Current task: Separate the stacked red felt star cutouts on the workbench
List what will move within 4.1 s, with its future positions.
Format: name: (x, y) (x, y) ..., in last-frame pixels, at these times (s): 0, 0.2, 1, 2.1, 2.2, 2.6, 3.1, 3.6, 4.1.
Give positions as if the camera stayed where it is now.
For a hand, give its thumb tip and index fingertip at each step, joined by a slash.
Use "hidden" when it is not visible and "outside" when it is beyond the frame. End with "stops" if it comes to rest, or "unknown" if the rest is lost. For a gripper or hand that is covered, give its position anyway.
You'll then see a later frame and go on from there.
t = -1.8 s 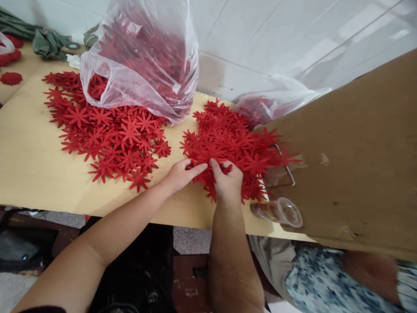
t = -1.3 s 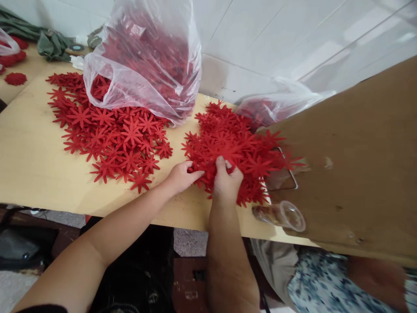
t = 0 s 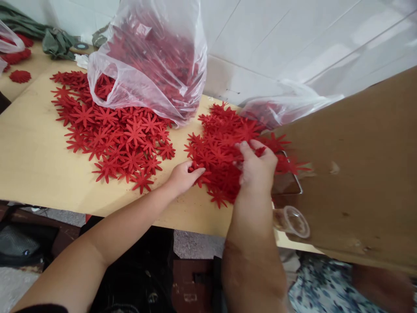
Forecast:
red felt star cutout: hidden hidden hidden hidden hidden (203, 166) (213, 160) (214, 162) (222, 161)
left hand: (205, 169)/(201, 173) (204, 171)/(201, 173) (205, 171)/(199, 174) (204, 171)/(200, 174) (202, 171)/(201, 173) (205, 170)/(203, 169) (206, 171)/(205, 173) (201, 166)/(199, 170) (197, 162)/(197, 168)
right hand: (243, 141)/(248, 140) (240, 148)/(243, 144) (220, 151)/(220, 152) (232, 146)/(241, 142) (233, 148)/(240, 143) (203, 173)/(205, 168) (218, 165)/(219, 171) (220, 165)/(226, 165) (226, 163)/(229, 170)

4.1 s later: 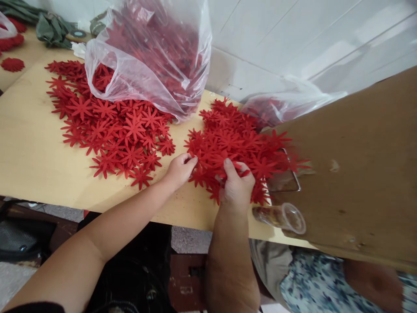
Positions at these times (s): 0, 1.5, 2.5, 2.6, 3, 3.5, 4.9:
red felt star cutout: hidden (212, 157) (237, 148) (235, 145) hidden hidden hidden
stack of red felt star cutouts: hidden hidden hidden hidden (214, 176) (211, 160) (212, 157)
left hand: (197, 158)/(197, 164) (210, 164)/(204, 158) (197, 164)/(200, 149) (196, 164)/(201, 151) (224, 188)/(224, 172) (205, 160)/(202, 166) (192, 149)/(192, 152)
right hand: (227, 159)/(229, 166) (208, 167)/(211, 167) (261, 154)/(246, 154) (266, 155)/(243, 152) (245, 155)/(217, 156) (212, 168)/(214, 165) (214, 171)/(218, 170)

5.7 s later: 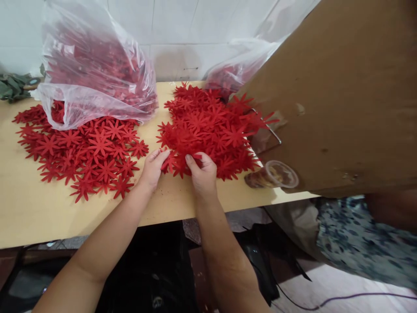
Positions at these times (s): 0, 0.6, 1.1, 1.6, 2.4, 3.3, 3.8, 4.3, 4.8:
stack of red felt star cutouts: (182, 150) (179, 145) (179, 146) (179, 149) (179, 151) (189, 151) (193, 152) (181, 153) (169, 156)
left hand: (169, 153)/(169, 155) (180, 155)/(178, 152) (178, 155)/(175, 157) (179, 157)/(178, 157) (176, 157)/(172, 162) (183, 164)/(182, 164) (184, 163)/(179, 167) (175, 159)/(173, 152) (164, 149)/(168, 147)
right hand: (187, 155)/(188, 157) (182, 155)/(179, 158) (178, 157)/(175, 157) (179, 160)/(176, 159) (181, 160)/(182, 158) (194, 154)/(191, 167) (201, 152)/(196, 165) (185, 156)/(193, 145) (173, 166)/(170, 159)

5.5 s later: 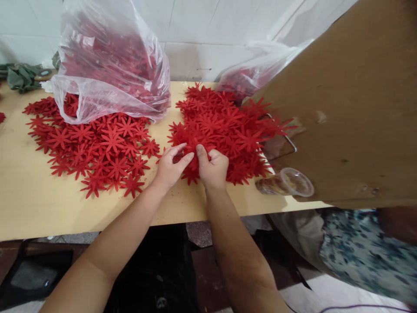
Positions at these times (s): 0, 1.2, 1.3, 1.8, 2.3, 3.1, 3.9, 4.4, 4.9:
stack of red felt star cutouts: (194, 144) (190, 151) (189, 152) (189, 147) (199, 140) (194, 144) (198, 144) (202, 136) (208, 131)
left hand: (193, 155)/(189, 145) (189, 154)/(189, 152) (189, 155)/(189, 152) (185, 150)/(189, 157) (192, 157)/(191, 154) (195, 161)/(193, 160) (188, 156)/(190, 163) stops

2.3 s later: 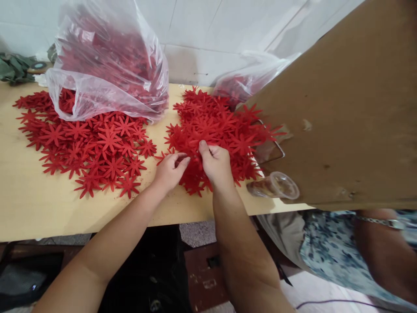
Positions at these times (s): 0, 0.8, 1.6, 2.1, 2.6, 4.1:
stack of red felt star cutouts: (196, 143) (191, 146) (195, 147) (199, 138) (205, 134) (197, 127)
left hand: (188, 159)/(188, 156) (192, 162)/(189, 162) stops
right hand: (200, 143)/(201, 159) (191, 148)/(194, 150) (193, 150)/(195, 154) (195, 146)/(197, 149) (199, 142)/(203, 147) (194, 130)/(197, 134)

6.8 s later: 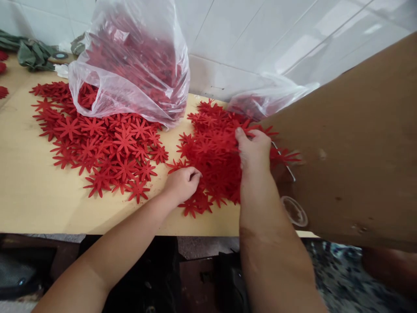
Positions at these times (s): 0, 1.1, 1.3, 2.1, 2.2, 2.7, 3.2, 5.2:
small red felt star cutout: (175, 166) (175, 166) (175, 166) (193, 162) (192, 161) (165, 148) (211, 158) hidden
left hand: (200, 175)/(201, 178) (193, 172)/(199, 170) (196, 176)/(203, 175) (216, 211)/(217, 211) (215, 212)/(215, 211) (207, 199)/(218, 186) (210, 192)/(210, 190) (201, 174)/(215, 174)
right hand: (237, 131)/(239, 133) (194, 165)/(193, 160) unknown

